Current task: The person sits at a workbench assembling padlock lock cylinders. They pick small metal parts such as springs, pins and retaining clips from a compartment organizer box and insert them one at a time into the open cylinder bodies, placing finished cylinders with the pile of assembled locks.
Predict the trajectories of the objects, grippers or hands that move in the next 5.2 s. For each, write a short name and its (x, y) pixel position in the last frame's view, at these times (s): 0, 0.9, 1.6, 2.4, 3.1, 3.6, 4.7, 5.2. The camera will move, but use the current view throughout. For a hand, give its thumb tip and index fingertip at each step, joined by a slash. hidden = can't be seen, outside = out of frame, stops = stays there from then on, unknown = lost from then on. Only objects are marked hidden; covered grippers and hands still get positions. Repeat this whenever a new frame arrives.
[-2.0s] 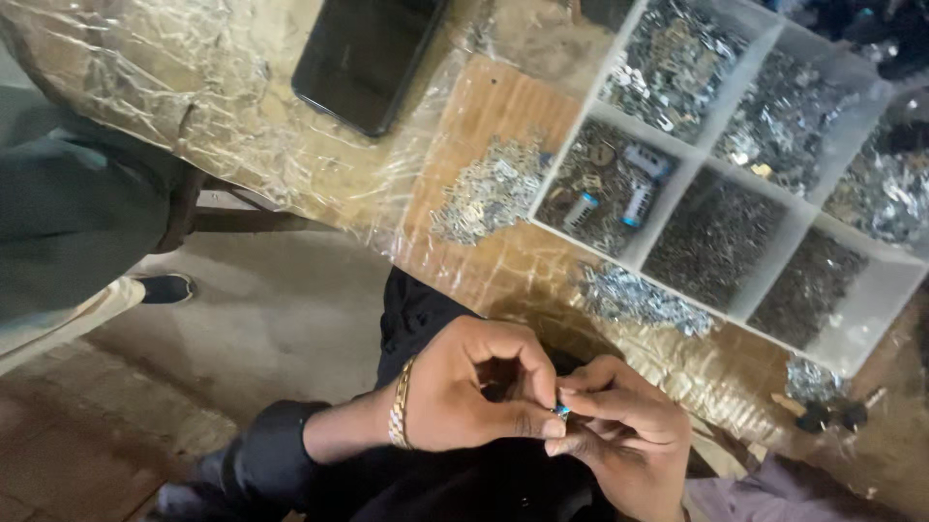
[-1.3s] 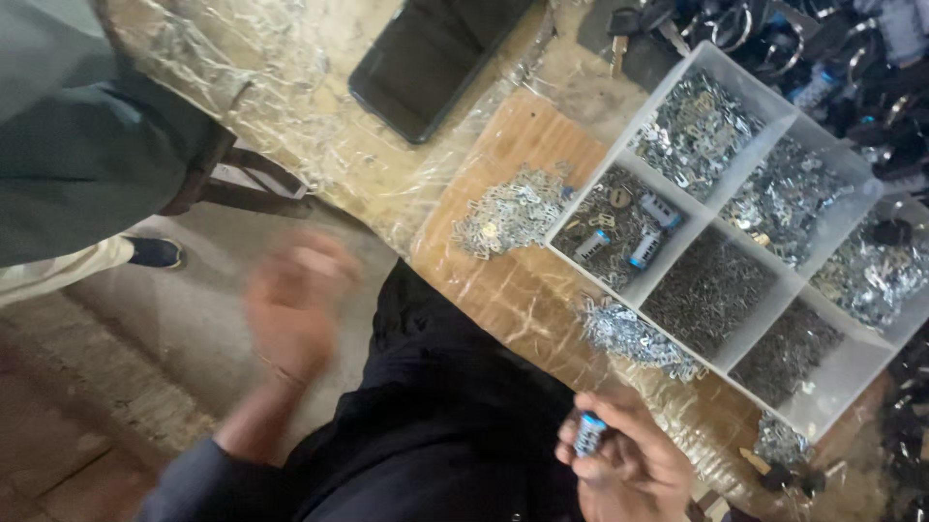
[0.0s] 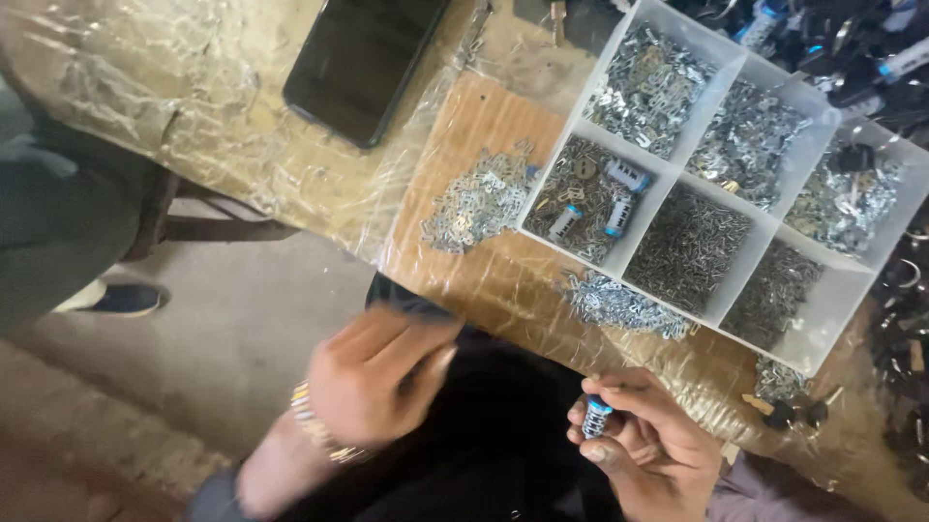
lock cylinder with blue cap: (595, 416) (584, 420) (596, 400) (553, 407) (567, 423) (635, 453) (717, 503) (702, 486)
left hand: (430, 352)/(426, 324) (486, 322)/(488, 252) (555, 410)/(577, 405) (544, 413)/(557, 400) (472, 331)/(479, 277) (619, 451)/(641, 445) (718, 414)/(776, 375) (677, 422)/(712, 369)
right hand: (588, 441)/(606, 392) (574, 438)/(595, 396) (581, 427)/(613, 383) (546, 432)/(567, 385) (557, 442)/(585, 398) (622, 476)/(655, 435) (701, 517)/(737, 487) (687, 508)/(725, 480)

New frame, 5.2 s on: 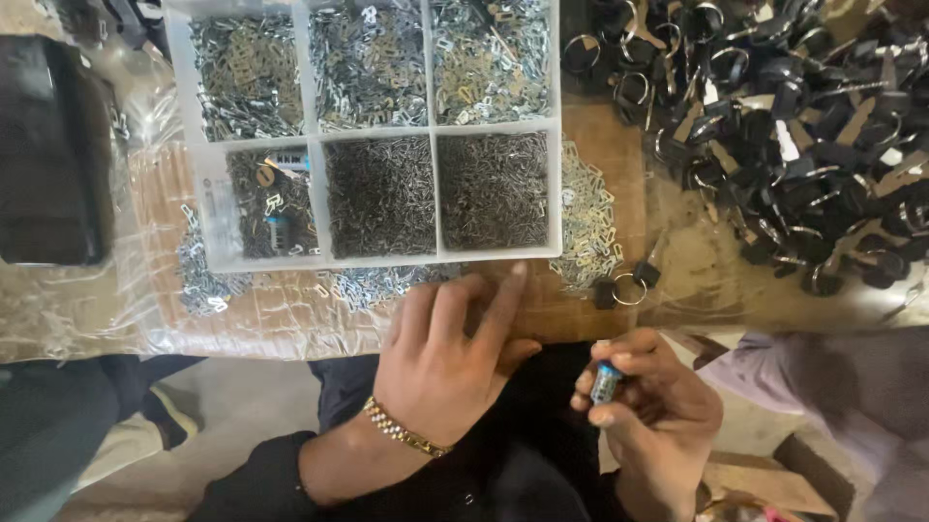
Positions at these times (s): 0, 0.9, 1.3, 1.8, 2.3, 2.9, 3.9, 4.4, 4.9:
lock cylinder with blue cap: (604, 384) (501, 354) (454, 361) (484, 368) (469, 386) (391, 400) (434, 386) (455, 379) (445, 346)
left hand: (521, 342)/(514, 277) (425, 401)/(420, 382) (303, 345)/(244, 288) (335, 351)/(334, 343) (422, 421)/(427, 405) (325, 457)/(320, 424) (358, 348)/(347, 325) (342, 353)/(318, 303) (395, 387)/(377, 367)
right hand: (598, 413)/(623, 367) (497, 393)/(508, 343) (462, 391)/(456, 338) (486, 398)/(495, 338) (468, 420)/(471, 363) (398, 430)/(388, 382) unknown

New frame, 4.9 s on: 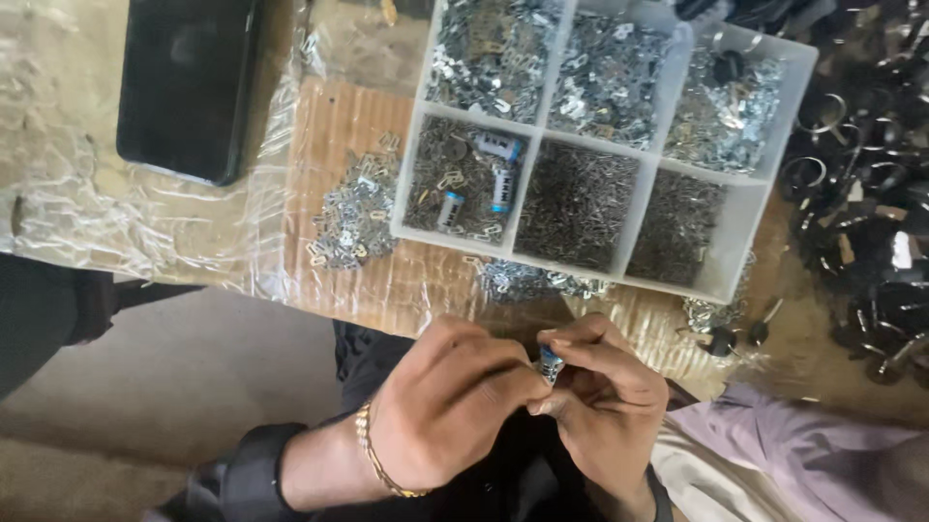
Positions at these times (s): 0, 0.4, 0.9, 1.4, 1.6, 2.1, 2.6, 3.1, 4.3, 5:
lock cylinder with blue cap: (550, 364) (593, 404) (680, 451) (826, 422) (833, 382) (627, 353) (612, 352) hidden hidden hidden
lock cylinder with blue cap: (450, 209) (450, 209) (450, 209) (450, 209) (450, 209) (450, 209) hidden hidden (652, 217) (641, 242)
pair of black-headed keys on a ring: (737, 338) (737, 338) (737, 338) (751, 342) (752, 339) (557, 309) (574, 308) hidden hidden hidden
left hand: (520, 398)/(528, 379) (581, 447)/(611, 435) (686, 499)/(727, 481) (729, 369)/(753, 347) (713, 363)/(712, 342) (565, 364)/(584, 332) (463, 333)/(495, 302) (461, 183)/(471, 165) (608, 217)/(608, 204) (651, 236)/(641, 221)
right hand: (536, 398)/(559, 349) (579, 439)/(590, 390) (665, 497)/(667, 425) (824, 440)/(834, 413) (840, 401)/(857, 378) (655, 364)/(657, 329) (595, 408)/(609, 291) (696, 402)/(737, 258) (650, 240)/(696, 185) (634, 254)/(681, 214)

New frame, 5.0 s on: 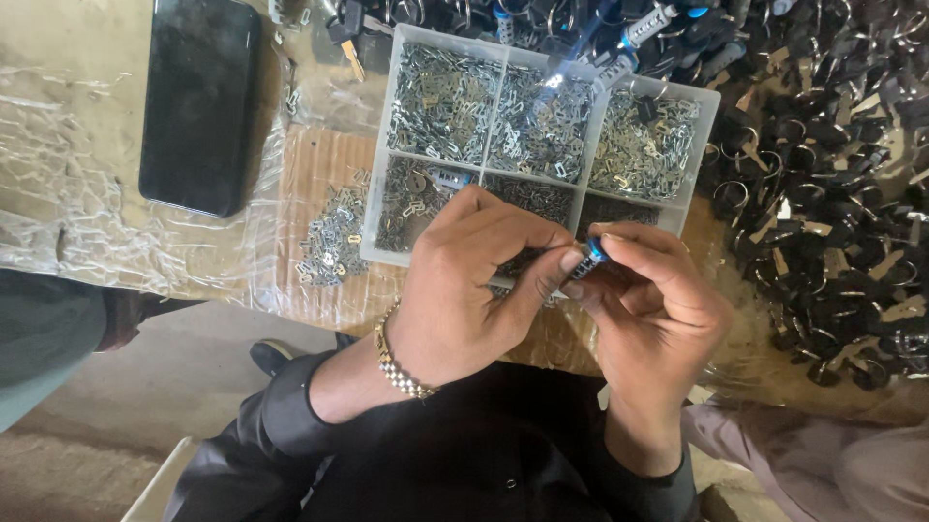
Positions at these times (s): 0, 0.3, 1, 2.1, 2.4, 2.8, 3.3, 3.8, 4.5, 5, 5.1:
lock cylinder with blue cap: (588, 260) (579, 260) (572, 261) (569, 260) (579, 254) (583, 248) (581, 254) (586, 252) (669, 403) (630, 402) (629, 396)
left hand: (568, 261)/(558, 249) (561, 267)/(557, 254) (553, 263)/(550, 258) (542, 270)/(535, 257) (533, 250)/(536, 224) (555, 254)/(546, 223) (556, 242)/(544, 217) (558, 248)/(551, 229) (766, 253)/(754, 236) (896, 241)/outside (671, 314)/(674, 300)
right hand: (575, 272)/(606, 239) (580, 275)/(598, 249) (568, 281)/(591, 248) (555, 283)/(583, 247) (561, 278)/(594, 240) (563, 274)/(599, 243) (570, 272)/(601, 240) (566, 269)/(607, 245) (652, 433)/(697, 398) (620, 429)/(657, 405) (622, 429)/(660, 402)

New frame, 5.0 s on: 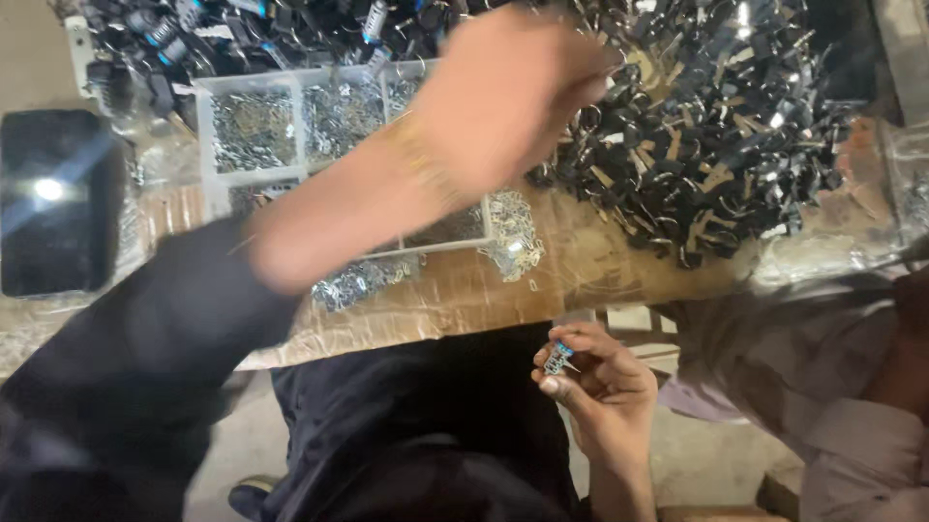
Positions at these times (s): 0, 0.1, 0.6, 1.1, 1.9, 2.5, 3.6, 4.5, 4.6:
lock cylinder with blue cap: (557, 360) (552, 352) (667, 297) (594, 334) (481, 379) (483, 374) (484, 378) (366, 407) (354, 400)
left hand: (588, 90)/(604, 75) (455, 206)/(456, 196) (524, 321)/(533, 302) (384, 369)/(391, 342) (371, 375)/(364, 354) (435, 372)/(432, 351) (407, 354)/(407, 316) (352, 412)/(343, 386) (329, 393)/(321, 368)
right hand: (547, 383)/(567, 344) (546, 379)/(566, 337) (644, 322)/(682, 283) (600, 358)/(613, 313) (474, 402)/(485, 353) (479, 396)/(482, 357) (483, 395)/(490, 353) (398, 435)/(389, 403) (391, 427)/(383, 384)

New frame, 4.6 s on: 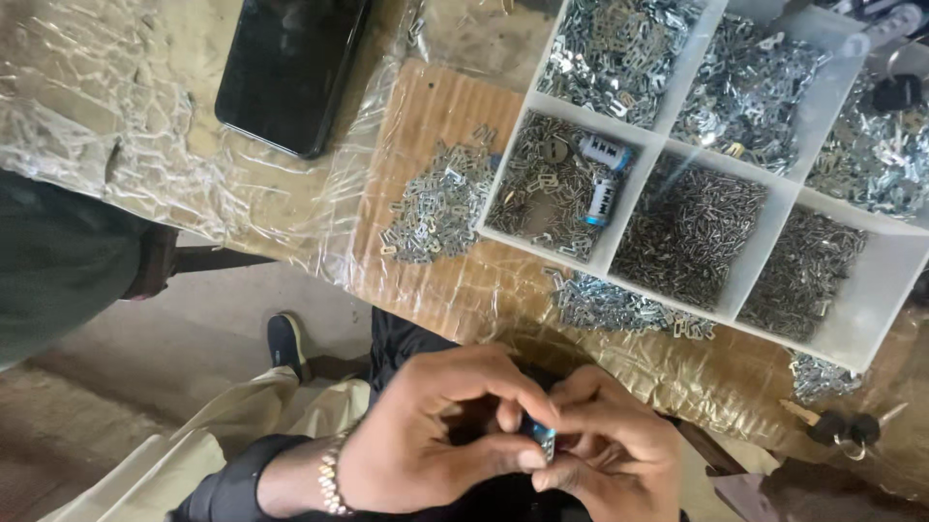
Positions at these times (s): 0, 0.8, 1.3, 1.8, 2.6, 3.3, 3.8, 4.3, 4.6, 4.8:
lock cylinder with blue cap: (541, 439) (628, 442) (614, 448) (611, 437) (578, 446) (601, 456) (650, 512) outside outside (716, 488)
left hand: (543, 442)/(546, 408) (586, 454)/(621, 438) (543, 379)/(563, 350) (577, 457)/(612, 442) (479, 357)/(454, 269) (593, 460)/(607, 452) outside/(651, 497) (709, 444)/(744, 406) (680, 438)/(720, 401) (664, 476)/(710, 456)
right hand: (549, 470)/(561, 419) (613, 471)/(638, 417) (607, 471)/(626, 418) (594, 461)/(619, 420) (568, 468)/(592, 419) (593, 466)/(615, 426) outside/(658, 487) outside/(773, 520) outside/(786, 516) (694, 510)/(750, 472)

